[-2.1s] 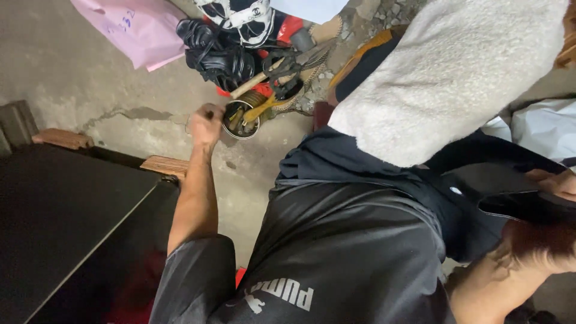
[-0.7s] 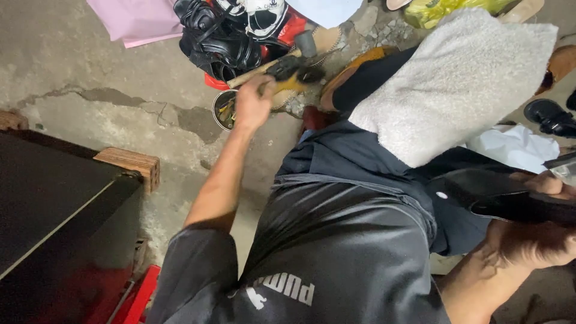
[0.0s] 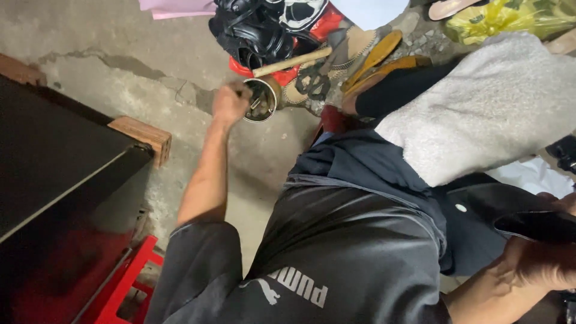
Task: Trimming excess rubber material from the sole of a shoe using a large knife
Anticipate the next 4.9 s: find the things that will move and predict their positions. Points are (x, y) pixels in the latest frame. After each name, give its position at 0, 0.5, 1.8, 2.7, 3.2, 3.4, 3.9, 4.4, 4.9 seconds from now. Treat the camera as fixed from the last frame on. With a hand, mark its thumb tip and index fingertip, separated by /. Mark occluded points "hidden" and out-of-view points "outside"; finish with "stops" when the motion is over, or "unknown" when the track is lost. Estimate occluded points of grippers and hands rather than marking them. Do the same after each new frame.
left hand: (249, 91)/(252, 90) (257, 101)/(258, 105) (247, 95)/(250, 93) (245, 112)/(247, 91) (251, 107)/(252, 96) (250, 109)/(252, 85) (240, 101)/(240, 93) (254, 111)/(256, 104) (268, 105)/(261, 92)
right hand: outside outside/(570, 220) outside/(573, 214) outside/(559, 233) outside/(556, 222) outside/(559, 222) outside/(568, 215) outside/(566, 231) outside/(566, 221)

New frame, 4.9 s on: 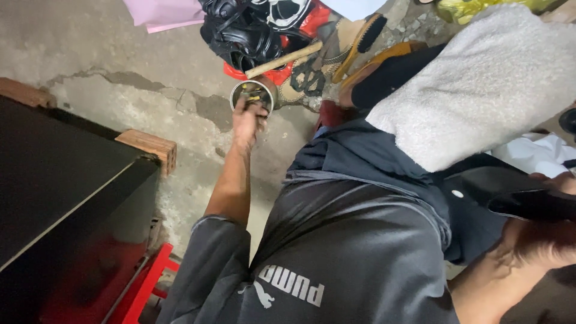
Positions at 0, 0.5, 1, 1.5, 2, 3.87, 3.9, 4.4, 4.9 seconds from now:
black sandal with clear heel: (531, 200) (523, 195) (526, 196) (540, 195) outside (567, 166) (566, 166) (564, 164) (559, 164)
left hand: (258, 107)/(250, 94) (263, 118)/(261, 107) (244, 104)/(247, 98) (240, 93)/(245, 99) (237, 92)/(239, 99) (247, 99)/(244, 85) (248, 99)/(246, 84) (246, 92)/(251, 85) (260, 107)/(241, 97)
right hand: outside/(565, 197) outside/(552, 199) outside/(556, 191) outside outside outside stops

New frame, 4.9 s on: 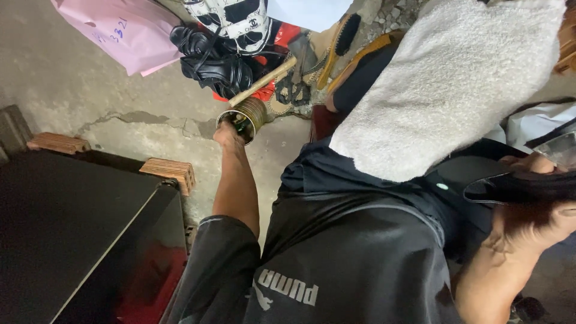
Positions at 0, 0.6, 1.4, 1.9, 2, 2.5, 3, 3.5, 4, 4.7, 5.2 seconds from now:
black sandal with clear heel: (518, 184) (524, 188) outside outside outside outside outside outside outside outside outside
long dark rubber strip: (553, 135) (562, 138) outside outside outside outside outside outside outside outside outside
left hand: (248, 128)/(230, 120) (232, 116)/(233, 119) (307, 25)/(306, 19) outside outside outside outside outside outside outside outside
right hand: (570, 201)/(550, 186) (570, 212)/(553, 192) outside outside outside outside outside outside outside outside outside

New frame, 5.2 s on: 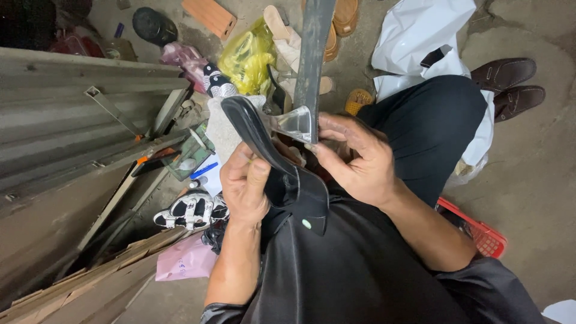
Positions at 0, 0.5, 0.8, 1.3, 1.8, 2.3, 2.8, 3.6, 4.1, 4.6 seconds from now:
black sandal with clear heel: (277, 160) (260, 165) (259, 165) (269, 166) (276, 171) (277, 169) (284, 170) (294, 171) (325, 166) (364, 169)
long dark rubber strip: (311, 65) (325, 67) (318, 67) (301, 71) (309, 76) (305, 76) (313, 77) (309, 67) (317, 68) (334, 67)
left hand: (256, 157)/(265, 139) (240, 141)/(268, 126) (240, 138)/(265, 124) (252, 166)/(255, 139) (259, 175)/(261, 153) (270, 176)/(266, 154) (284, 181)/(275, 162) (295, 175)/(297, 164) (317, 181)/(308, 158) (196, 242)/(234, 190)
right hand: (315, 144)/(314, 118) (306, 142)/(306, 124) (299, 140)/(300, 122) (324, 137)/(313, 122) (323, 145)/(318, 126) (323, 148)/(316, 126) (313, 159)/(322, 128) (321, 152)/(318, 119) (316, 194)/(329, 121) (373, 195)/(348, 118)

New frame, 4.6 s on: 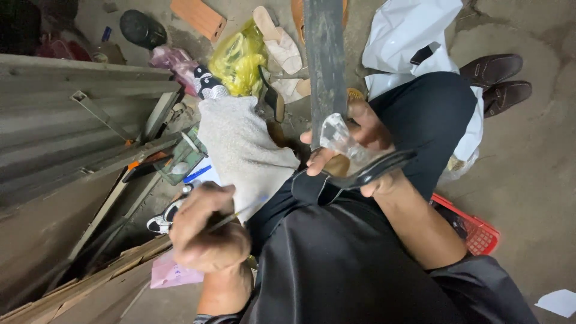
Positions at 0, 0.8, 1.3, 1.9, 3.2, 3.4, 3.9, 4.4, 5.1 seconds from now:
black sandal with clear heel: (358, 168) (361, 171) (360, 165) (368, 149) (330, 189) (327, 186) (328, 186) (319, 186) (318, 184)
long dark rubber strip: (326, 67) (347, 56) (352, 54) (356, 54) (301, 73) (297, 73) (294, 73) (244, 83) (244, 78)
thin pen refill with blue tip: (236, 214) (314, 157) (316, 158) (314, 158) (296, 168) (293, 169) (294, 167) (291, 169) (280, 165)
left hand: (190, 249)/(229, 193) (308, 188)/(312, 184) (320, 193)/(318, 185) (323, 194)/(323, 180) (295, 204)/(288, 190) (293, 202)/(288, 191) (290, 199)/(286, 189) (284, 194)/(283, 182) (273, 191)/(272, 183)
right hand: (369, 194)/(341, 117) (376, 123)/(352, 114) (364, 171)/(358, 104) (380, 177)/(365, 98) (367, 209)/(324, 137) (357, 208)/(329, 133) (337, 211)/(332, 132) (321, 208)/(326, 135) (321, 208)/(327, 134)

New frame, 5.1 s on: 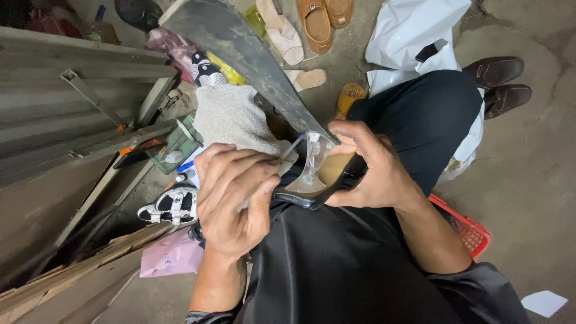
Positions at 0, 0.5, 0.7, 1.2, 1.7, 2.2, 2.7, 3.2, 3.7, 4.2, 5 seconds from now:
black sandal with clear heel: (320, 177) (327, 161) (328, 162) (329, 160) (328, 160) (327, 162) (327, 164) (332, 163) (330, 151) (317, 165) (271, 182)
long dark rubber strip: (250, 61) (265, 54) (261, 52) (264, 50) (261, 53) (260, 56) (264, 56) (278, 62) (317, 58) (297, 126) (287, 96)
thin pen refill with blue tip: (286, 154) (326, 162) (328, 160) (326, 154) (315, 150) (310, 150) (311, 150) (298, 170) (289, 185) (281, 197) hidden
left hand: (279, 180)/(277, 173) (322, 187)/(321, 185) (322, 183)/(323, 177) (322, 177)/(319, 174) (315, 170)/(311, 168) (310, 167)/(307, 164) (306, 166)/(302, 161) (295, 168)/(297, 162) (283, 176)/(283, 161) (283, 200)/(278, 181) (282, 205)/(243, 175)
right hand: (323, 202)/(333, 126) (314, 181)/(335, 122) (311, 181)/(333, 123) (313, 179)/(333, 120) (313, 179)/(333, 122) (314, 181)/(332, 122) (317, 183)/(333, 122) (320, 187)/(338, 122) (325, 176)/(343, 120) (311, 191)/(319, 136) (290, 204)/(303, 148)

